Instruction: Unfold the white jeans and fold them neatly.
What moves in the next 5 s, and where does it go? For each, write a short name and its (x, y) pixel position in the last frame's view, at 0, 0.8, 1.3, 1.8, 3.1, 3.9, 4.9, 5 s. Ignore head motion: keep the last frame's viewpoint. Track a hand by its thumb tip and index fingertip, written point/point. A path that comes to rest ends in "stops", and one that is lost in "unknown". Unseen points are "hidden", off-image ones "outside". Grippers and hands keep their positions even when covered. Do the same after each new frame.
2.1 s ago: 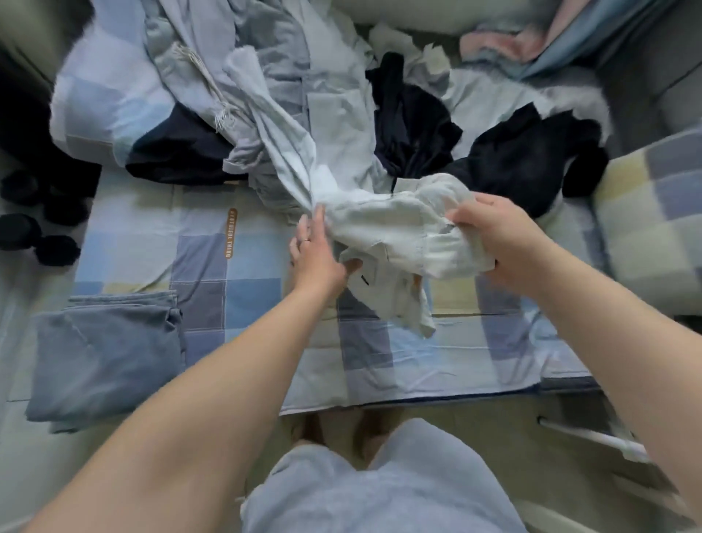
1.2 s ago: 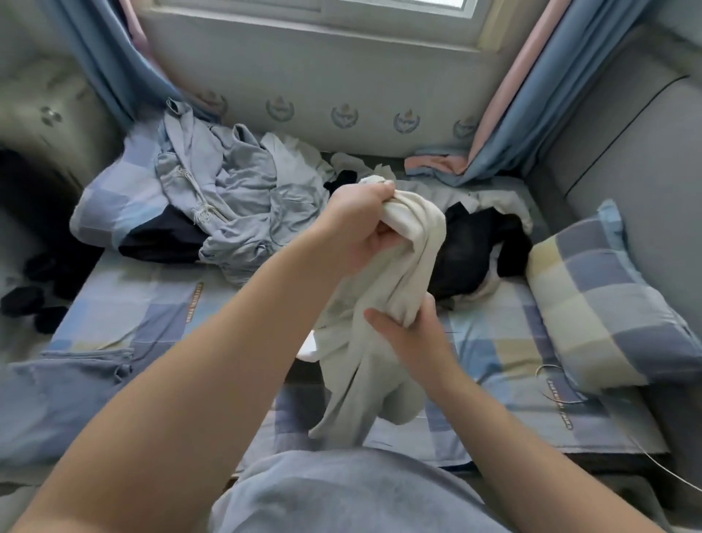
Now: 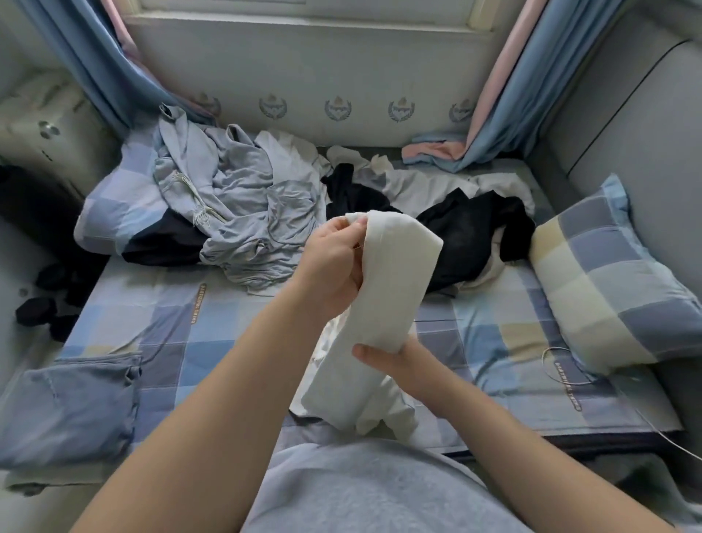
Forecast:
white jeans: (378, 319) (418, 307) (371, 321) (391, 341) (326, 309) (390, 284) (349, 333) (348, 349)
left hand: (364, 222)/(380, 226) (408, 325)/(413, 337) (382, 226)/(394, 236) (396, 308)/(397, 296) (300, 224)/(309, 238) (336, 237)/(341, 234) (378, 224)/(364, 252) (381, 224)/(372, 247)
right hand: (350, 343)/(353, 331) (493, 187)/(497, 191) (370, 341)/(374, 310) (436, 228)/(417, 256) (451, 242)/(449, 240) (423, 214)/(434, 240) (402, 289)/(415, 256) (362, 317)/(374, 293)

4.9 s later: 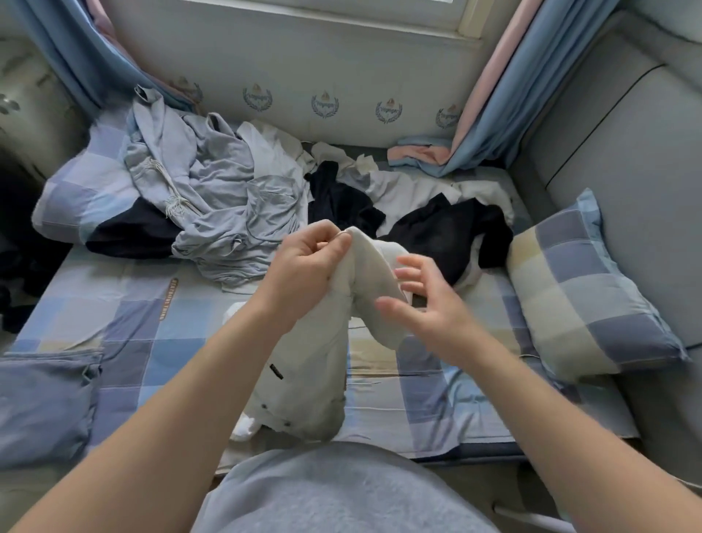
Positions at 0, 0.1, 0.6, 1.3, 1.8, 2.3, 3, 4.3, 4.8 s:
white jeans: (316, 346) (314, 362) (382, 334) (339, 319) (381, 345) (338, 317) (337, 325) outside outside
left hand: (351, 232)/(336, 260) (355, 232)/(344, 257) (358, 312)/(348, 296) (327, 202)/(350, 225) (393, 323)/(379, 290) (314, 244)/(326, 244) (268, 243)/(270, 242) outside unknown
right hand: (374, 301)/(390, 266) (331, 328)/(346, 302) (412, 238)/(395, 251) (344, 337)/(347, 312) (393, 245)/(391, 235) (394, 277)/(419, 234) (400, 286)/(402, 295) outside outside

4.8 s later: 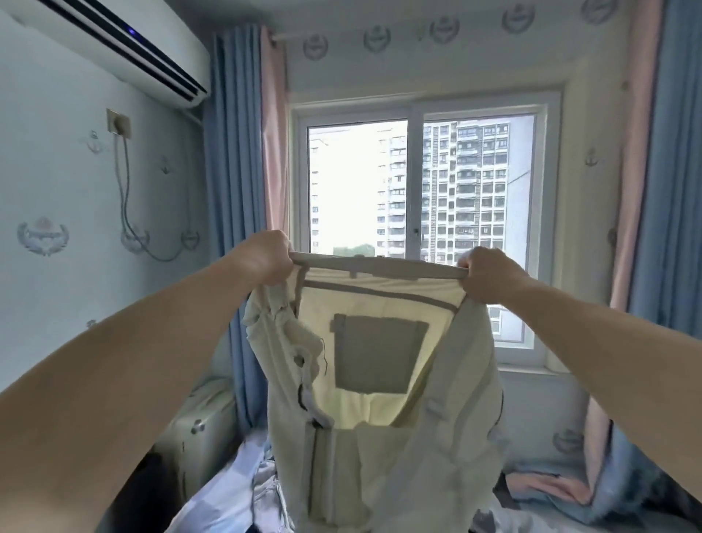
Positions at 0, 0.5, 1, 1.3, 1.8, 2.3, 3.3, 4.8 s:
white jeans: (373, 407) (364, 447) (313, 459) (298, 460) (292, 518) (295, 407) (274, 344) (302, 474)
left hand: (281, 261)/(282, 272) (339, 377)/(347, 358) (257, 319)/(260, 326) (212, 348)/(217, 353) (197, 404)/(209, 409) (217, 302)/(224, 295) (257, 222)/(259, 223) outside
right hand: (471, 275)/(465, 284) (385, 283)/(371, 294) (404, 326)/(400, 334) (434, 355)/(423, 361) (445, 400)/(425, 400) (404, 308)/(411, 299) (300, 198)/(308, 205) unknown

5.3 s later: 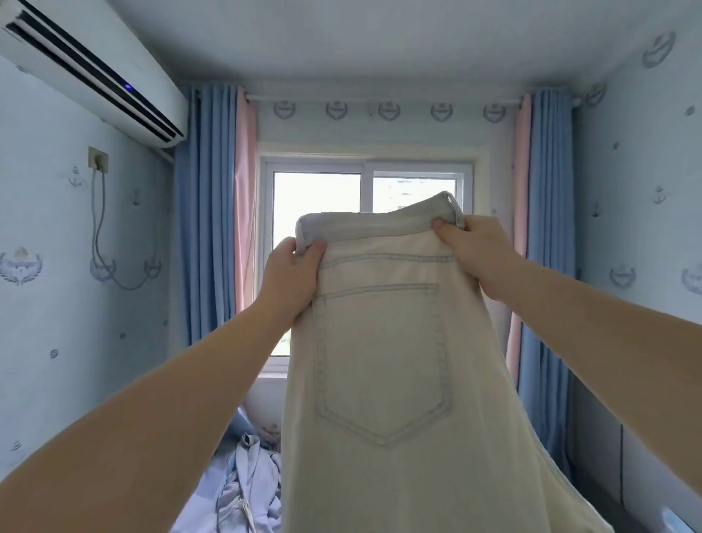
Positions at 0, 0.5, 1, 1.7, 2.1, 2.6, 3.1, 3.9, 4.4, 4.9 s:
white jeans: (397, 396) (347, 503) outside outside outside outside outside outside outside outside
left hand: (321, 235)/(321, 248) (316, 411)/(311, 418) (316, 508)/(303, 499) outside outside outside outside outside unknown
right hand: (434, 220)/(441, 240) (365, 402)/(372, 412) (347, 505)/(364, 494) outside outside outside outside outside unknown

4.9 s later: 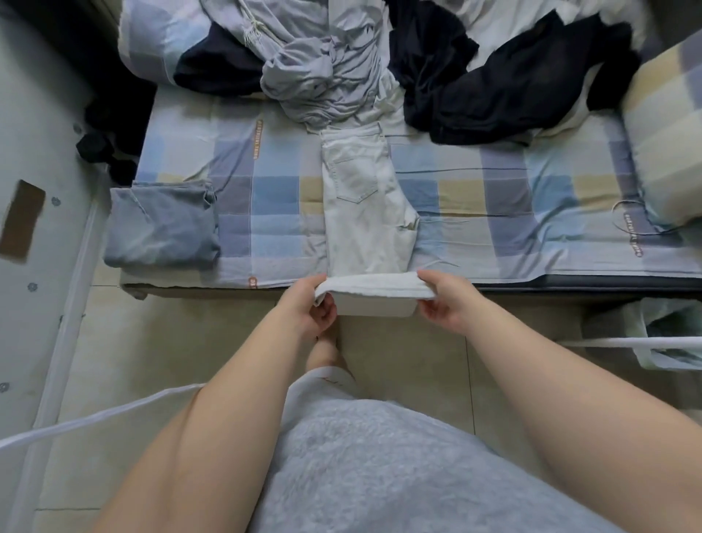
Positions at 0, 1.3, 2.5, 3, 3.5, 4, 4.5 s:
white jeans: (367, 231) (364, 187) (365, 194) (359, 180) (363, 180) (360, 199) (363, 196)
left hand: (332, 281)/(333, 284) (339, 188)/(318, 186) (350, 251)/(346, 257) (332, 220)/(331, 224) (342, 144)/(340, 151) (353, 197)/(344, 181) (343, 190)/(325, 198)
right hand: (414, 275)/(416, 279) (387, 186)/(404, 185) (394, 244)/(396, 250) (398, 213)/(401, 218) (385, 153)/(384, 159) (364, 194)/(375, 180) (384, 194)/(395, 199)

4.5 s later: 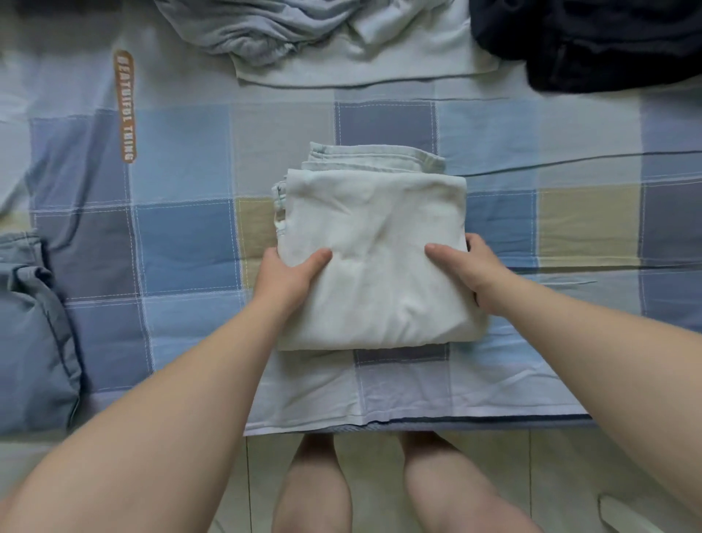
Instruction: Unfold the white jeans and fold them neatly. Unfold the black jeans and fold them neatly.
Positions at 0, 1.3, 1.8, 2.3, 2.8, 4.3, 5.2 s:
white jeans: (375, 253) outside outside outside outside hidden hidden
black jeans: (614, 42) (614, 42) (614, 42) (614, 42) (614, 42) (614, 42) outside
left hand: (331, 250)/(294, 254) outside outside outside outside (502, 145)/(498, 96) (525, 77)/(534, 46)
right hand: (423, 249)/(443, 243) outside outside outside outside (634, 164)/(650, 111) (577, 76)/(574, 78)

